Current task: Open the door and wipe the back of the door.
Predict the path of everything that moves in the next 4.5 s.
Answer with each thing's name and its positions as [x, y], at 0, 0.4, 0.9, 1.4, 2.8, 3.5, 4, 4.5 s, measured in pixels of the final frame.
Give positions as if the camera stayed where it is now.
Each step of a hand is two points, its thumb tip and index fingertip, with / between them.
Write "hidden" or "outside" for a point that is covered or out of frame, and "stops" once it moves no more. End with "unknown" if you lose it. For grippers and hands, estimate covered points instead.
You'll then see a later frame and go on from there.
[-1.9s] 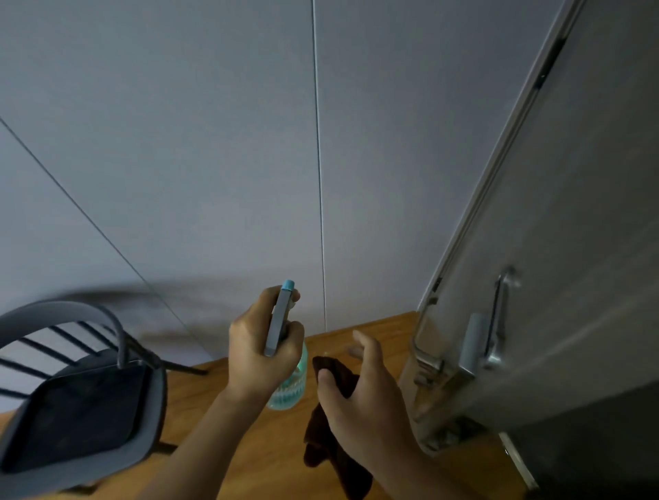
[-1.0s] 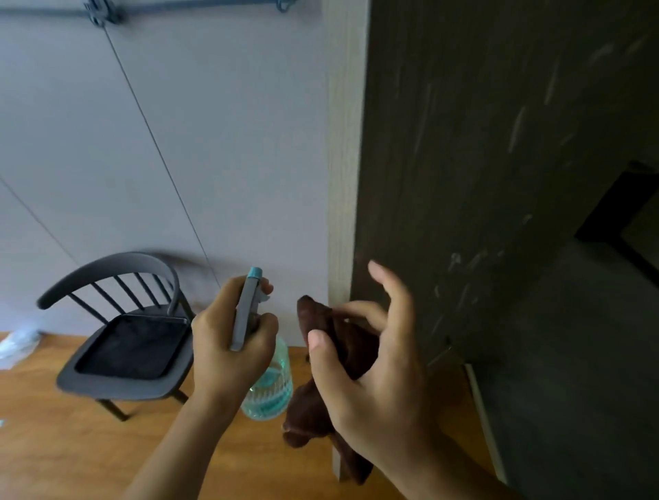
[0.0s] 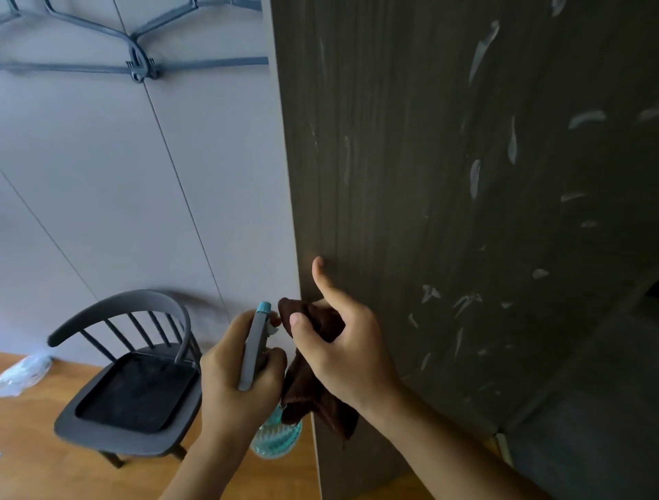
teal spray bottle: [271, 402] [273, 339] [305, 283] [303, 254] [301, 120] [303, 38] outside outside
dark brown cloth: [311, 373] [309, 315] [337, 270] [334, 252] [329, 211] [352, 141] outside outside
wooden door with number plate: [448, 227] [415, 173] [417, 123] [400, 112] outside stops
left hand: [275, 350]/[282, 325] [276, 303]/[284, 273] [301, 256]/[309, 230] [302, 230]/[309, 205] [313, 73]/[319, 48] outside outside outside
right hand: [297, 313]/[317, 258] [298, 266]/[320, 220] [322, 229]/[333, 193] [320, 211]/[335, 179] [322, 188]/[328, 171] [330, 92]/[326, 95] outside outside

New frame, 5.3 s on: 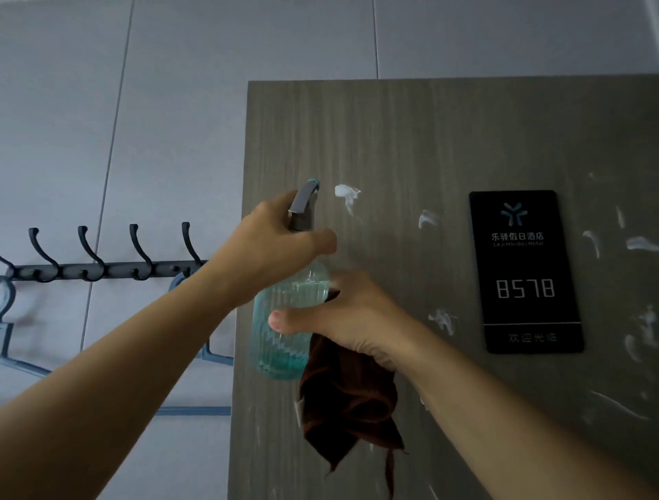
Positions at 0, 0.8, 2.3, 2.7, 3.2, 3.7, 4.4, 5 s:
teal spray bottle: [291, 294] [286, 295] [270, 282] [272, 286] [276, 284] stops
dark brown cloth: [348, 390] [410, 249] [380, 220] [375, 244] [371, 238] [366, 231] [373, 247] [386, 253]
left hand: [337, 243]/[319, 229] [310, 245]/[315, 216] [295, 237]/[300, 219] [292, 241]/[304, 222] [304, 240]/[308, 220] stops
right hand: [275, 319]/[282, 299] [390, 191]/[407, 186] [364, 210]/[362, 163] [355, 237]/[344, 209] [357, 227]/[346, 195] [353, 221]/[341, 192] [361, 234]/[349, 216] [374, 248]/[361, 217]

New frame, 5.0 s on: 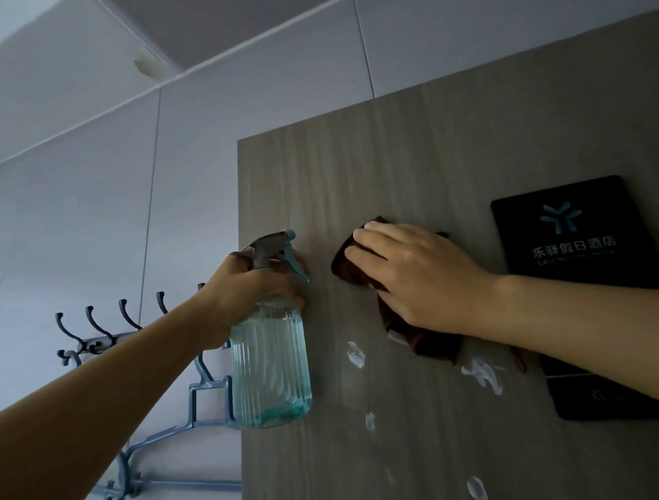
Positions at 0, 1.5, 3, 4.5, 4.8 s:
teal spray bottle: [270, 342] [379, 373] [274, 349] [263, 360] [265, 362]
dark brown cloth: [396, 291] [474, 216] [388, 277] [443, 221] [380, 246]
left hand: [293, 296]/[301, 272] [387, 301]/[396, 276] [295, 301]/[308, 270] [290, 318]/[300, 283] [287, 320]/[297, 290]
right hand: [382, 287]/[360, 253] [447, 203]/[435, 162] [371, 285]/[344, 247] [417, 213]/[406, 172] [355, 244]/[343, 197]

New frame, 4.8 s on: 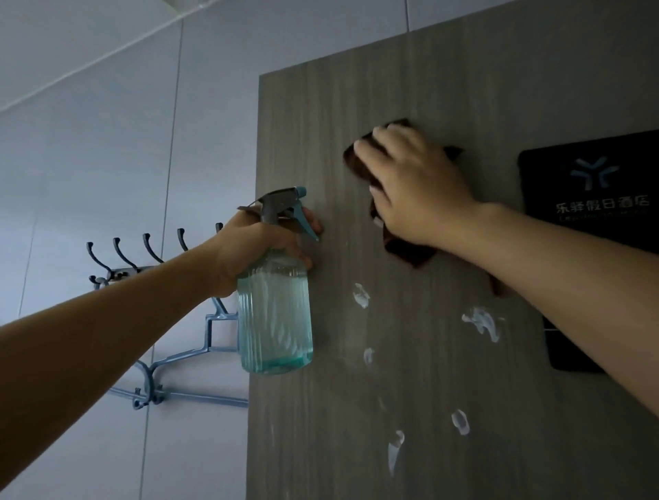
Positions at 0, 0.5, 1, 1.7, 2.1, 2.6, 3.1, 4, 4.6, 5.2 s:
teal spray bottle: [275, 294] [293, 447] [294, 455] [269, 359] [265, 363] [245, 387] [256, 390] [286, 420] [380, 488] outside
dark brown cloth: [396, 194] [410, 205] [409, 204] [405, 327] [390, 319] [338, 235] [398, 267] [410, 350] [532, 296] [562, 309]
left hand: [298, 257]/[310, 230] [314, 388]/[330, 353] [320, 386]/[336, 354] [297, 304]/[311, 279] [292, 314]/[307, 286] [269, 335]/[282, 297] [278, 334]/[293, 292] [313, 362]/[322, 319] [412, 413]/[427, 379] [474, 441]/[470, 406]
right hand: [371, 189]/[364, 139] [387, 195]/[379, 151] [384, 195]/[380, 147] [397, 332]/[360, 303] [374, 318]/[346, 272] [315, 230]/[302, 184] [378, 259]/[368, 216] [398, 359]/[377, 294] [527, 284]/[505, 222] [548, 295]/[527, 231]

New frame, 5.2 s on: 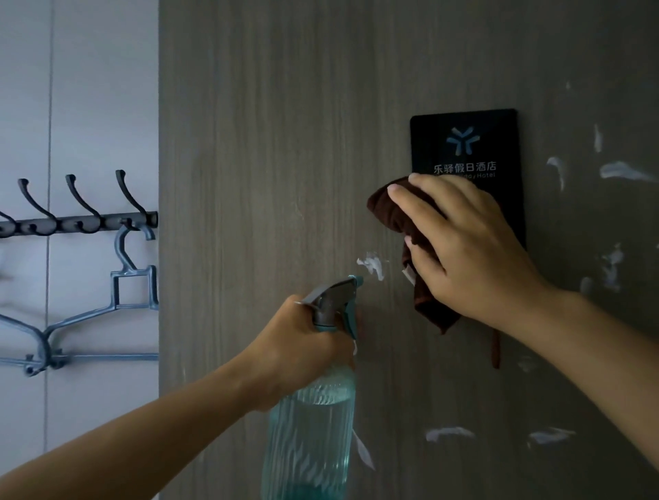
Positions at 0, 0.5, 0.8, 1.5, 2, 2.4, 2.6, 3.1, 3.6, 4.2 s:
teal spray bottle: [313, 412] [246, 339] [238, 344] [203, 357] [206, 361] [209, 346] [194, 355] [199, 358] [236, 353] [222, 354]
dark brown cloth: [424, 249] [380, 292] [374, 279] [345, 238] [363, 273] [307, 228] [336, 268] [341, 273] [363, 228] [342, 245]
left hand: [351, 353]/[353, 329] [271, 285]/[282, 257] [261, 300]/[275, 267] [234, 302]/[243, 262] [237, 306]/[246, 267] [234, 289]/[241, 251] [224, 297]/[233, 257] [231, 299]/[238, 256] [264, 292]/[273, 251] [250, 295]/[257, 254]
right hand: [417, 239]/[405, 186] [362, 301]/[360, 242] [363, 277]/[361, 220] [337, 248]/[312, 196] [358, 281]/[326, 233] [290, 244]/[277, 177] [319, 281]/[309, 212] [341, 281]/[315, 200] [360, 235]/[364, 176] [321, 245]/[344, 215]

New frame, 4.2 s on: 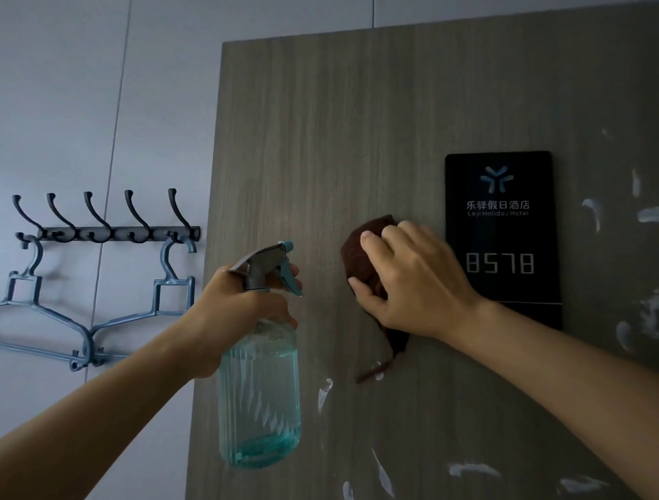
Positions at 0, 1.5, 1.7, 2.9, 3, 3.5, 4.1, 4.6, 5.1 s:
teal spray bottle: [259, 369] [241, 371] [250, 399] outside outside outside outside outside outside
dark brown cloth: [376, 273] [340, 273] [387, 268] [352, 422] [373, 386] [393, 332] [340, 343] [337, 353] [359, 298]
left hand: [288, 314]/[296, 277] [267, 318]/[278, 282] [279, 344]/[289, 308] [313, 475]/[321, 434] [298, 476]/[306, 433] [273, 466]/[276, 422] [273, 468]/[278, 427] [250, 479]/[255, 433] [236, 479]/[240, 437]
right hand: [356, 272]/[379, 245] [335, 300]/[319, 253] [388, 296]/[374, 242] [375, 422]/[355, 396] [388, 392]/[383, 362] [383, 347]/[402, 309] [335, 349]/[349, 319] [340, 367]/[343, 331] [350, 313]/[367, 271]

